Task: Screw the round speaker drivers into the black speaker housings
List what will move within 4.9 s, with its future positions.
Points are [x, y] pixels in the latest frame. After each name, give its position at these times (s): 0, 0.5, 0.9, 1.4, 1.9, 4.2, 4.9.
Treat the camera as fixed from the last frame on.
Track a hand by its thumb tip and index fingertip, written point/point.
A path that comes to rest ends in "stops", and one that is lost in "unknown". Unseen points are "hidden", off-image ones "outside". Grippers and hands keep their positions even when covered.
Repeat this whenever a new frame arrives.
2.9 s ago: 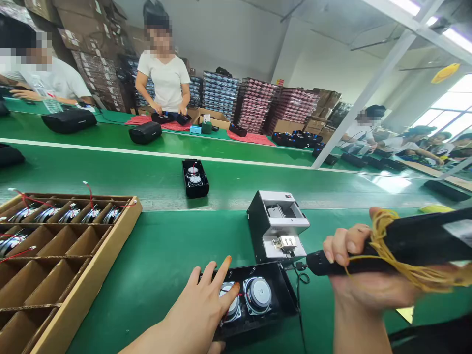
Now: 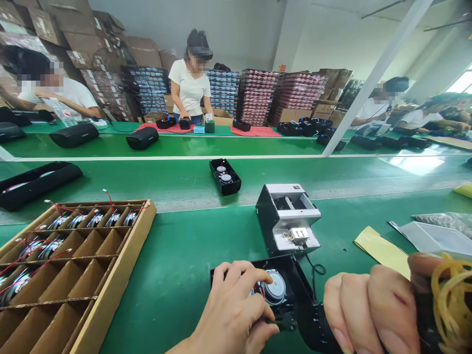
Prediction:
black electric screwdriver with yellow rubber bands: hidden hidden [403, 310] [390, 303] [330, 279] [405, 252] [354, 209]
left hand: [271, 319]/[270, 317] [270, 329]/[266, 322] [276, 326]/[266, 320] [278, 338]/[271, 321] outside/[250, 294] [239, 278]/[244, 252] [226, 291]/[250, 285]

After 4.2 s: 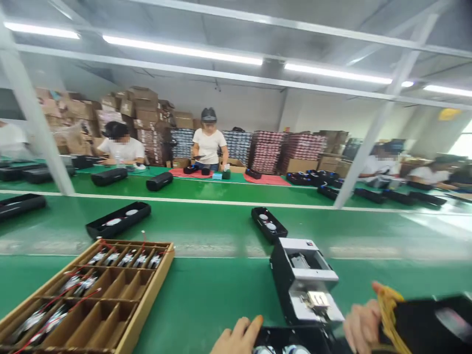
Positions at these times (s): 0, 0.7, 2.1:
black electric screwdriver with yellow rubber bands: [409, 327] [361, 275] outside
left hand: [252, 353]/[257, 317] outside outside
right hand: [426, 314]/[364, 278] [377, 282]/[338, 281] [314, 341]/[295, 322]

